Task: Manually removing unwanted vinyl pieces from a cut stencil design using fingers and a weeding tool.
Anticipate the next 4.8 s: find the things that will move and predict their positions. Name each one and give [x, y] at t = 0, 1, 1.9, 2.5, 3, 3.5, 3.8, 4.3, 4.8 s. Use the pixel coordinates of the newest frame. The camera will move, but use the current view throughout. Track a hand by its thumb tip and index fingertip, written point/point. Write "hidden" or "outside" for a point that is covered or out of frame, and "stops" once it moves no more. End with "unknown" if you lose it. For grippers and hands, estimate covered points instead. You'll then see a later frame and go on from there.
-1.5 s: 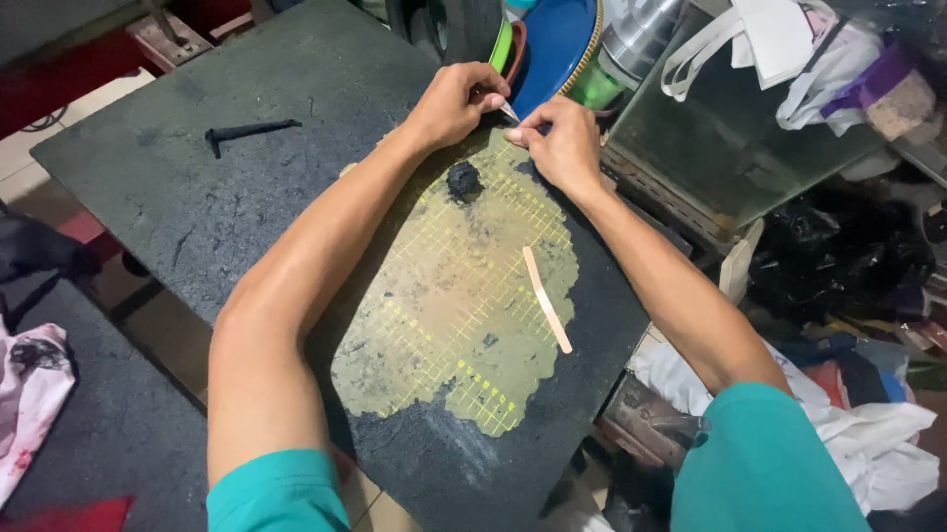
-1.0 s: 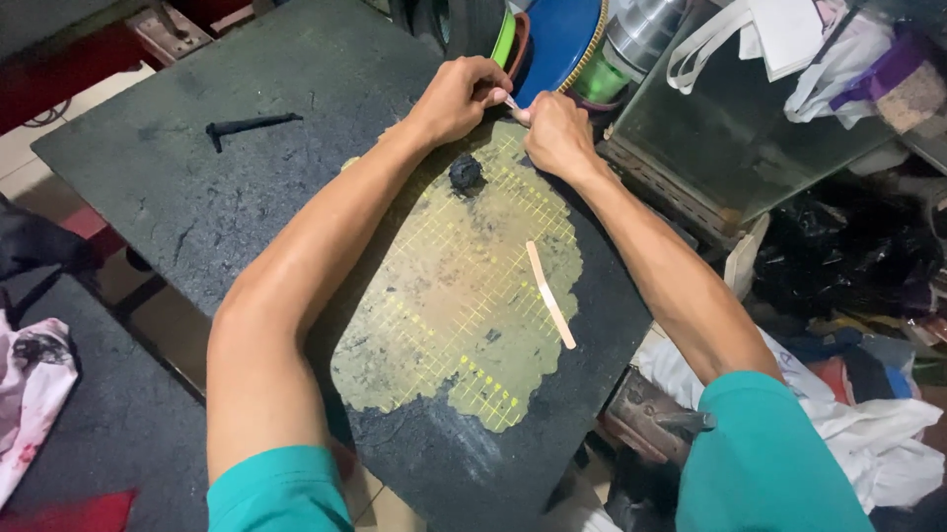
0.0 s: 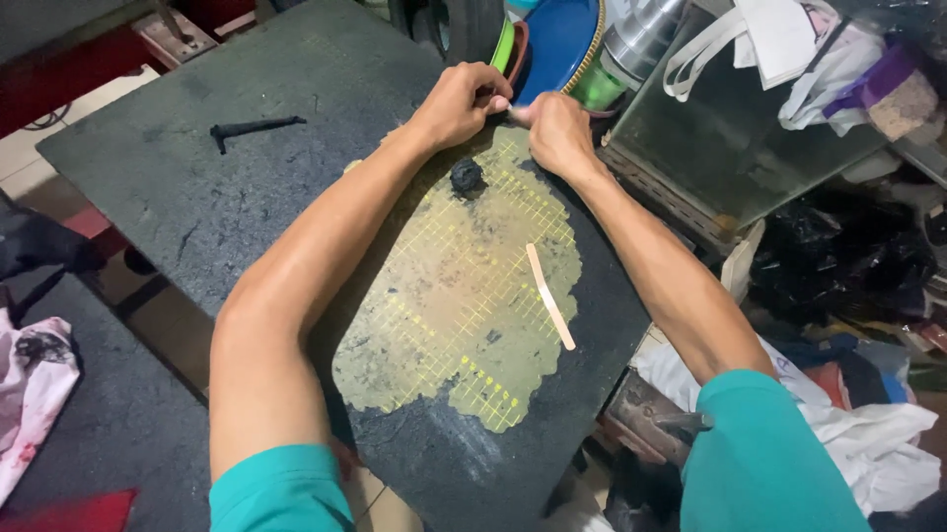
black ball of peeled vinyl scraps: [466, 179] [466, 179] [466, 182] [527, 92] [523, 93] [518, 93] [516, 98] [516, 92] [532, 83]
left hand: [503, 98]/[507, 98] [506, 128]/[502, 111] [503, 71]/[501, 83] [522, 79]/[536, 64] [523, 85]/[516, 81] [518, 80]/[508, 79] [510, 88]/[502, 82] [510, 83]/[505, 77] [525, 80]/[544, 102]
right hand: [532, 109]/[532, 112] [485, 150]/[477, 139] [450, 203]/[453, 163] [530, 97]/[529, 77] [511, 101]/[526, 67] [514, 99]/[522, 63] [511, 105]/[513, 66] [520, 105]/[513, 69] [535, 89]/[547, 69]

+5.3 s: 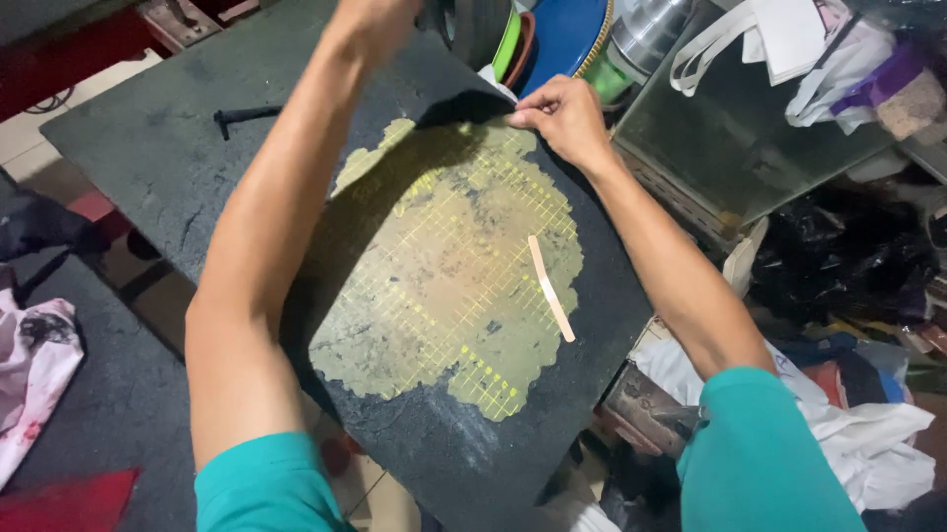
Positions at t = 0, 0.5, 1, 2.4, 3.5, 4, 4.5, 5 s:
left hand: [474, 14]/[476, 2] [481, 71]/[473, 66] [492, 111]/[485, 102] [476, 109]/[482, 95] [466, 115]/[463, 98] [449, 94]/[453, 83] stops
right hand: [508, 112]/[515, 106] [512, 98]/[528, 114] [504, 106]/[511, 106] [506, 111]/[502, 99] [482, 96]/[494, 106] [488, 108]/[479, 107] [489, 103]/[491, 112] [492, 107]/[479, 106]

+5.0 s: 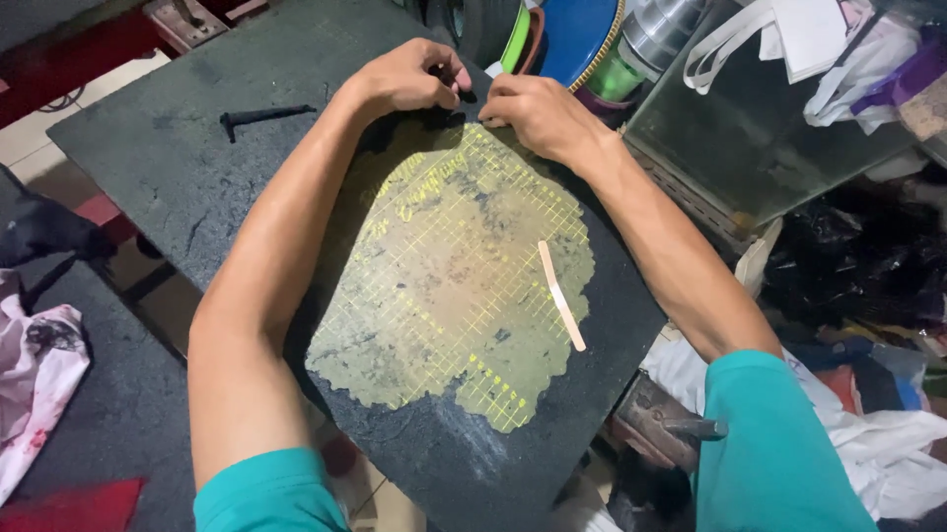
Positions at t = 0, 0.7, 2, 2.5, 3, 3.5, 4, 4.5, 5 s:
black ball of peeled vinyl scraps: [438, 71] [440, 74] hidden hidden hidden [447, 76] [481, 71] [522, 66] [519, 63]
left hand: [459, 102]/[463, 90] [461, 104]/[465, 92] [482, 112]/[484, 118] [482, 120]/[478, 105] [464, 98]/[476, 106] [475, 94]/[467, 95] [493, 93]/[497, 76] [524, 59]/[538, 48] [536, 73]/[566, 40]
right hand: [500, 113]/[487, 112] [502, 107]/[502, 119] [502, 110]/[497, 103] [505, 103]/[511, 113] [490, 121]/[490, 103] [497, 91]/[502, 108] [539, 65]/[530, 65] [560, 37]/[555, 62] [537, 55]/[557, 98]

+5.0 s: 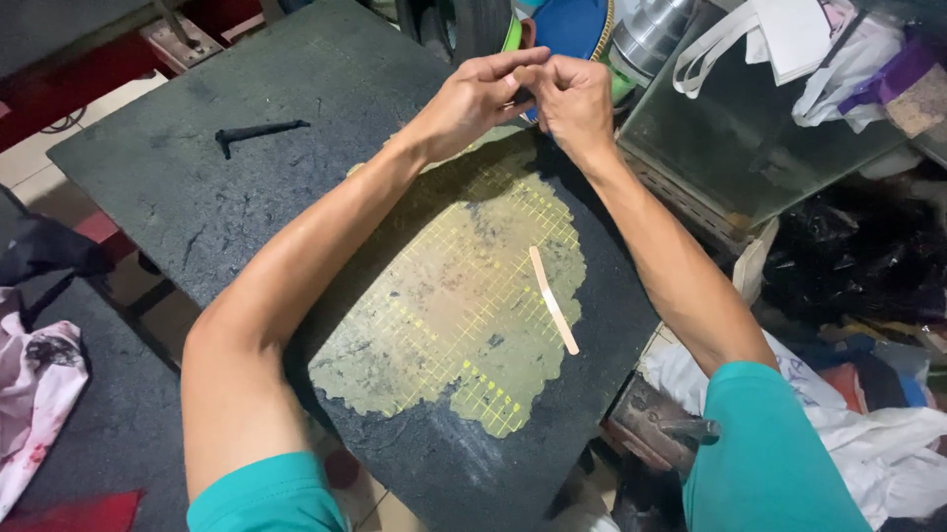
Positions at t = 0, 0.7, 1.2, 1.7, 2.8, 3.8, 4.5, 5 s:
black ball of peeled vinyl scraps: [503, 73] [497, 69] [481, 149] [484, 150] [473, 160] stops
left hand: [518, 82]/[547, 50] [509, 65]/[528, 57] [478, 176]/[510, 147] [477, 167]/[517, 143] [512, 124]/[509, 111] [547, 135]/[535, 130] [558, 124]/[531, 131] [544, 132]/[528, 135]
right hand: [519, 64]/[541, 105] [539, 47]/[552, 89] [515, 140]/[542, 146] [530, 138]/[537, 142] [538, 135]/[537, 144] [554, 140]/[542, 140] [537, 153]/[536, 140] [550, 143]/[547, 142]

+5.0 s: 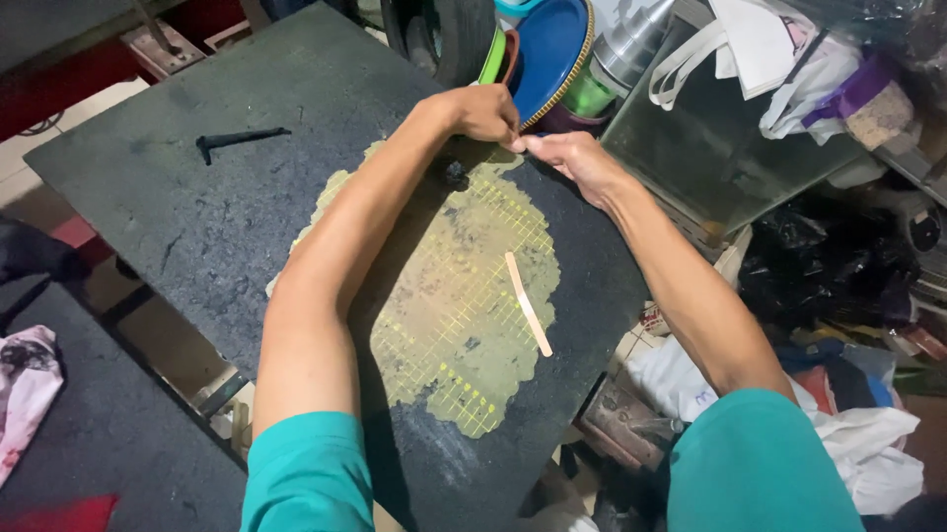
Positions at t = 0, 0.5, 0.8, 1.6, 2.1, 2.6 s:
left hand: [521, 144]/[506, 147] [519, 140]/[518, 149] [524, 138]/[528, 152] [539, 134]/[513, 134] [523, 146]/[509, 143] [520, 108]/[495, 118]
right hand: [526, 155]/[523, 154] [511, 159]/[519, 156] [514, 155]/[521, 155] [507, 157]/[521, 162] [514, 135]/[526, 157] [517, 125]/[521, 147]

